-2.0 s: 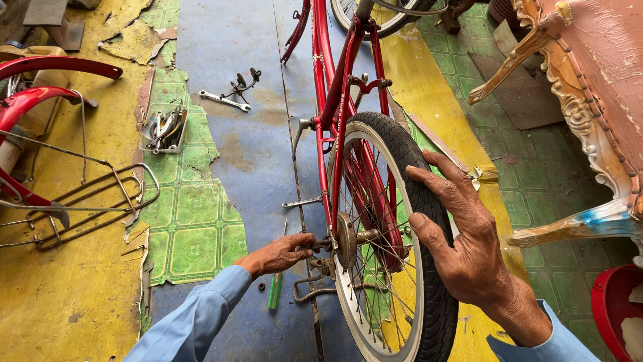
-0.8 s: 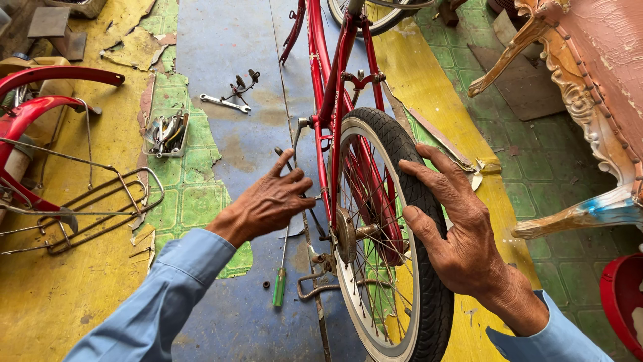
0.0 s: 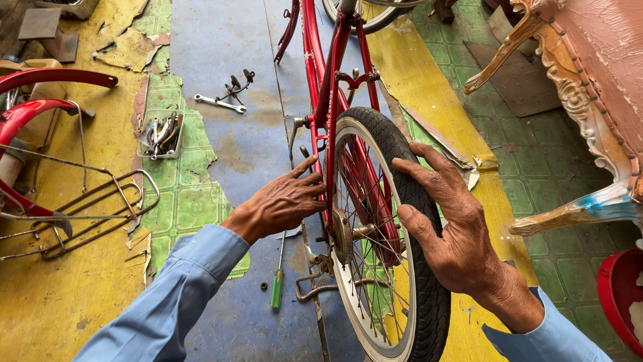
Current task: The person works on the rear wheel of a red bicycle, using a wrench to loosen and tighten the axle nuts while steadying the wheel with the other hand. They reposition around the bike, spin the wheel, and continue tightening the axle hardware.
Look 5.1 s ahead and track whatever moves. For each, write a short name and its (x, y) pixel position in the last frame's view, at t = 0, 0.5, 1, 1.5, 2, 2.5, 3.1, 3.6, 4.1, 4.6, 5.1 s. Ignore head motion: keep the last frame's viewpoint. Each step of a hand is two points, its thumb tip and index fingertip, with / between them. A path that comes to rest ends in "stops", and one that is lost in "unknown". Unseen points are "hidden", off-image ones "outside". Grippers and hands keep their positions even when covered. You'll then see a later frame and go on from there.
black open-ended wrench: (315, 194) (305, 241) (295, 251) (295, 204) (315, 196) (314, 196) (297, 254) (267, 313) (274, 312) stops
left hand: (308, 203)/(330, 206) (307, 241)/(310, 246) (291, 260)/(301, 254) (288, 215)/(299, 215) (314, 210)/(321, 205) (310, 202)/(322, 199) (295, 258)/(291, 264) (280, 271)/(275, 271) (310, 238)/(304, 237) (301, 239)/(293, 240) (308, 238)/(301, 239)
right hand: (404, 215)/(401, 164) (405, 218)/(401, 168) (406, 215)/(402, 165) (406, 217)/(403, 167) (404, 215)/(400, 165) (406, 213)/(402, 164) (405, 211)/(401, 163) (401, 208)/(403, 191) (387, 228)/(379, 225) (378, 227)/(379, 228) (386, 227)/(392, 230)

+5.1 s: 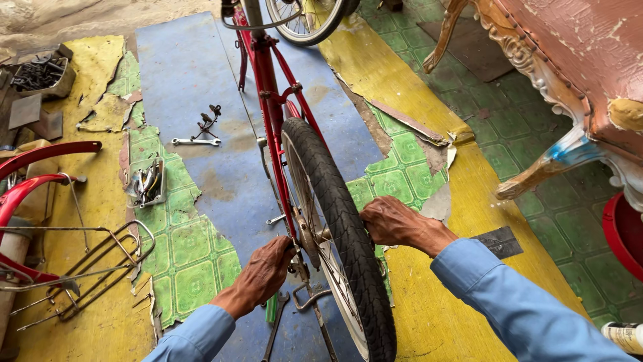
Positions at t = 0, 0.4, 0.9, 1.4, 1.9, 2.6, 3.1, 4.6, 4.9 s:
black open-ended wrench: (275, 327) (275, 327) (275, 327) (281, 328) (267, 306) (248, 213) (263, 244) (273, 208) (272, 209)
left hand: (293, 250)/(287, 251) (296, 247)/(287, 250) (281, 308)/(268, 301) (291, 339)/(279, 335) (278, 322)/(283, 325) (267, 226)/(265, 220) (258, 231)/(275, 225) (271, 180)/(273, 187) (267, 181)/(270, 188)
right hand: (368, 222)/(374, 223) (373, 222)/(379, 222) (370, 226)/(376, 227) (385, 227)/(379, 216) (393, 227)/(385, 209) (373, 231)/(374, 223) (373, 231)/(376, 222) (390, 222)/(381, 206) (395, 223)/(383, 198)

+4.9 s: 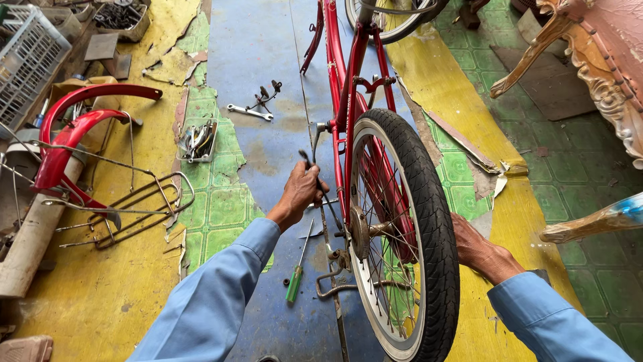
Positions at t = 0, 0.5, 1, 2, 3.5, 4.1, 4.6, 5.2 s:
black open-ended wrench: (323, 193) (340, 206) (329, 194) (332, 199) (340, 219) (321, 200) (304, 208) (341, 210)
left hand: (315, 166)/(316, 174) (344, 195)/(341, 192) (328, 178)/(330, 181) (333, 188)/(329, 183) (341, 224)/(343, 216) (314, 180)/(316, 186) (295, 194)/(301, 199) (344, 207)/(339, 201)
right hand: (431, 239)/(424, 211) (428, 238)/(423, 221) (430, 240)/(424, 217) (425, 237)/(421, 224) (425, 239)/(418, 212) stops

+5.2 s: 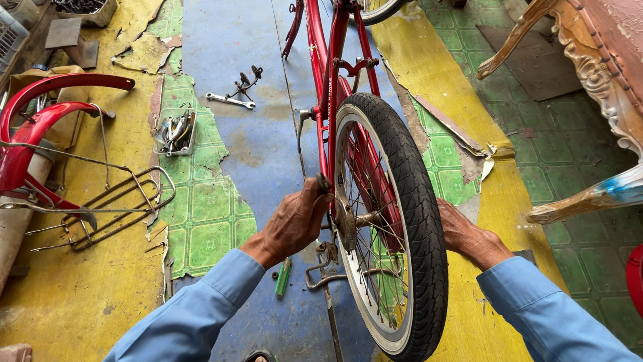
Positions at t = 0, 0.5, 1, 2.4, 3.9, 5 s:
black open-ended wrench: (327, 201) (331, 209) (305, 203) (327, 203) (321, 199) (332, 207)
left hand: (330, 198)/(325, 191) (334, 213)/(329, 205) (291, 182)/(294, 188) (331, 206)/(328, 199) (321, 195)/(317, 193) (335, 213)/(336, 204)

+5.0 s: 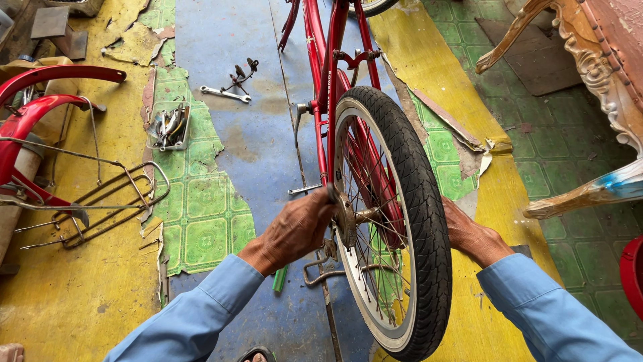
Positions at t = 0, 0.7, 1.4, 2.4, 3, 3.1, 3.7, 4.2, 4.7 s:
black open-ended wrench: (331, 203) (336, 221) (301, 207) (331, 207) (316, 179) (312, 181) (267, 183) (316, 224) (316, 225)
left hand: (334, 209)/(335, 200) (339, 223)/(339, 226) (285, 191)/(291, 198) (333, 211)/(337, 197) (313, 159)/(315, 163) (307, 159)/(312, 165) (262, 170)/(267, 171) (323, 228)/(320, 220) (320, 227)/(318, 220)
right hand: (418, 225)/(414, 190) (416, 227)/(410, 194) (425, 228)/(411, 203) (419, 229)/(410, 195) (425, 225)/(416, 196) (427, 227)/(418, 199) (429, 228)/(418, 200) (412, 222)/(404, 196) (400, 227)/(405, 213)

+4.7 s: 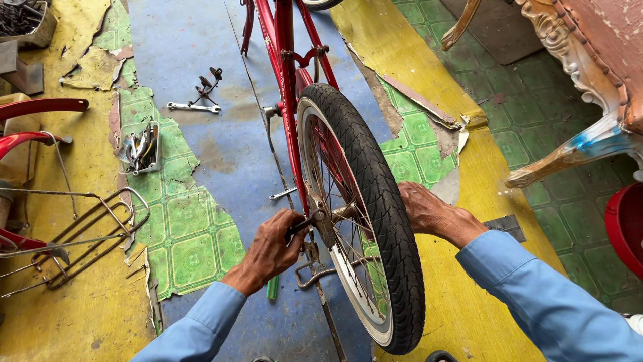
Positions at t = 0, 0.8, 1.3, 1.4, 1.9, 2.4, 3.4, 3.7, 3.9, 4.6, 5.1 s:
black open-ended wrench: (299, 227) (296, 218) (286, 231) (286, 230) (291, 226) (287, 227) (288, 239) stops
left hand: (304, 229)/(301, 222) (307, 224)/(299, 225) (303, 215)/(306, 235) (301, 217)/(303, 230) (304, 222)/(301, 226) (304, 224)/(301, 223) (300, 217)/(302, 237) (302, 221)/(302, 229) (300, 219)/(299, 233) stops
right hand: (386, 216)/(389, 201) (385, 216)/(379, 195) (388, 217)/(384, 196) (389, 216)/(386, 200) (388, 216)/(384, 199) (387, 217)/(381, 196) (388, 216)/(384, 194) (389, 217)/(383, 198) (389, 216)/(382, 190) (387, 217)/(381, 196) (389, 215)/(382, 190)

